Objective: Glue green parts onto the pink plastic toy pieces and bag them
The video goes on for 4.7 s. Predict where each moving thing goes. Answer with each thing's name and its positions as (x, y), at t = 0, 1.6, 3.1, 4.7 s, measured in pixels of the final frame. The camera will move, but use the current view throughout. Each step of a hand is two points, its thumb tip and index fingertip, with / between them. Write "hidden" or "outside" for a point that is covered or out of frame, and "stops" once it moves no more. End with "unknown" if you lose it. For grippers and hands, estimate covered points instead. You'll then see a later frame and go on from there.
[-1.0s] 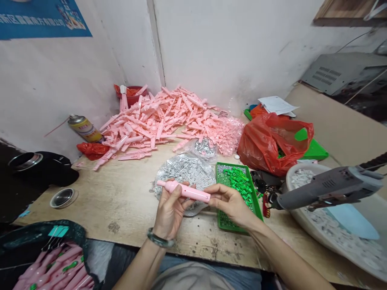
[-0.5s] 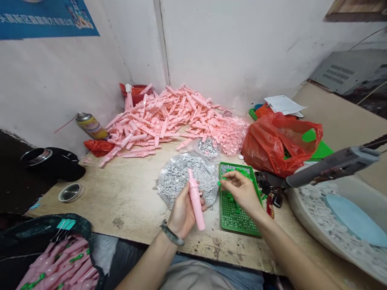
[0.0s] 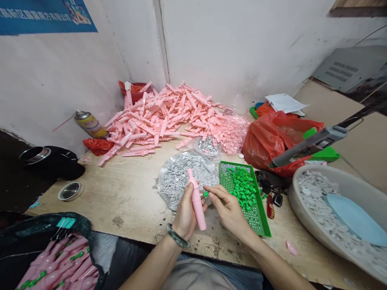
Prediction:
pink plastic toy tube: (197, 201) (206, 216) (221, 221) hidden
grey electric screwdriver: (310, 147) (295, 164) (358, 221) hidden
left hand: (192, 182)/(199, 184) (212, 194)/(218, 204) (219, 195)/(227, 208) unknown
right hand: (209, 194)/(202, 188) (259, 173)/(252, 175) (278, 215)/(270, 220) unknown

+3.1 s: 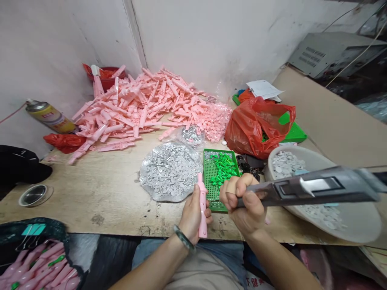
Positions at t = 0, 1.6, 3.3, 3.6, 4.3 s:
grey electric screwdriver: (308, 188) hidden hidden hidden (267, 144)

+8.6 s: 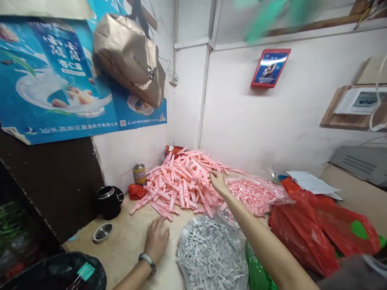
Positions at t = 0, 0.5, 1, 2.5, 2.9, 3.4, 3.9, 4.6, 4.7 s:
pink plastic toy shell: hidden outside outside outside (216, 289) outside (216, 285) (213, 285) (212, 287)
left hand: (167, 227)/(169, 216) (211, 270)/(215, 289) (216, 264)/(222, 276) (211, 271)/(214, 278) (216, 270)/(218, 278) (215, 270)/(215, 276) (214, 268)/(218, 276) (211, 270)/(212, 273) (208, 268)/(208, 275)
right hand: (206, 176)/(204, 178) (233, 214)/(231, 217) (244, 215)/(241, 215) (227, 255)/(224, 258) outside (227, 252)/(223, 254) (224, 285)/(222, 288) outside (222, 270)/(215, 265)

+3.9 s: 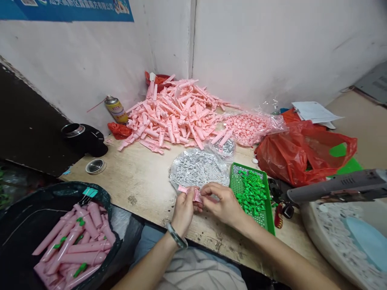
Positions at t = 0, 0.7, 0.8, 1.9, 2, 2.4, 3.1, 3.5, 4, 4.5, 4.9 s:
pink plastic toy shell: (197, 196) (195, 196) (194, 197) (194, 216) (192, 212) (192, 208) (190, 190) (199, 200) (197, 200) (191, 197) (196, 196)
matching pink plastic half shell: hidden hidden hidden hidden hidden hidden (191, 182) (199, 196) (197, 195) (192, 194) (196, 194)
left hand: (196, 186)/(200, 190) (193, 188)/(195, 188) (191, 186)/(192, 190) (200, 197)/(200, 190) (196, 195)/(195, 191) (187, 193)/(188, 189) (189, 181)/(189, 176) (193, 191)/(194, 187) (196, 190)/(197, 189) (194, 187)/(192, 186) (190, 184)/(190, 183)
right hand: (204, 195)/(202, 197) (201, 209)/(193, 201) (204, 186)/(198, 183) (196, 193)/(193, 191) (194, 178)/(189, 176) (190, 132)/(192, 123) (195, 188)/(192, 180) (204, 202)/(200, 190) (202, 203)/(196, 193) (197, 203)/(192, 193) (199, 200)/(198, 196)

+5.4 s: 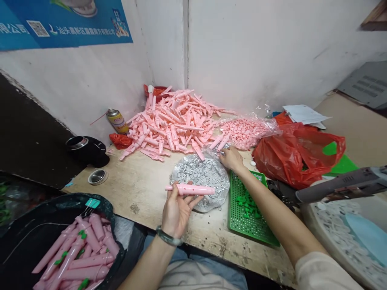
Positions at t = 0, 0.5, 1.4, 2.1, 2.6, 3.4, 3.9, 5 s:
pink plastic toy shell: (190, 191) (188, 186) (205, 207) (211, 207) (208, 207) (206, 199) (204, 203) (198, 214)
matching pink plastic half shell: (190, 188) (188, 184) (205, 207) (211, 207) (208, 207) (206, 199) (204, 203) (198, 214)
small green plastic part: hidden hidden hidden (222, 198) (217, 200) (216, 207) (214, 215) (209, 221)
left hand: (180, 182)/(180, 183) (188, 180)/(181, 181) (202, 190)/(200, 183) (205, 184)/(213, 190) (202, 186)/(209, 189) (206, 191)/(208, 192) (205, 201)/(206, 197) (199, 202)/(203, 207)
right hand: (221, 153)/(221, 152) (213, 182)/(209, 178) (216, 233)/(214, 213) (228, 198)/(227, 196) (217, 204)/(214, 196) (217, 208)/(213, 202) (212, 214)/(208, 209) (209, 220)/(204, 216)

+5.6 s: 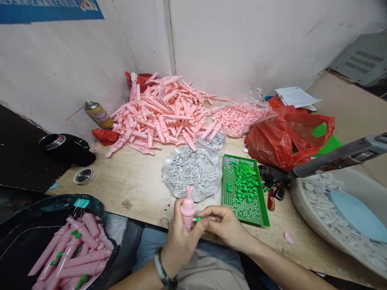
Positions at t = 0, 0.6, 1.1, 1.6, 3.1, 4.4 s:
grey electric screwdriver: (340, 157) (340, 157) (340, 157) (340, 165) (319, 207) hidden
pink plastic toy shell: (188, 211) (195, 219) (201, 226) (207, 210) (213, 214) (215, 215)
matching pink plastic half shell: (188, 211) (195, 219) (201, 226) (207, 210) (213, 214) (215, 215)
small green plastic part: (198, 219) (198, 224) (206, 243) (216, 206) hidden hidden
right hand: (200, 223)/(194, 217) (195, 225)/(192, 227) (203, 250)/(192, 221) (316, 174)/(305, 167) (246, 195)/(253, 200) (244, 216)/(249, 218)

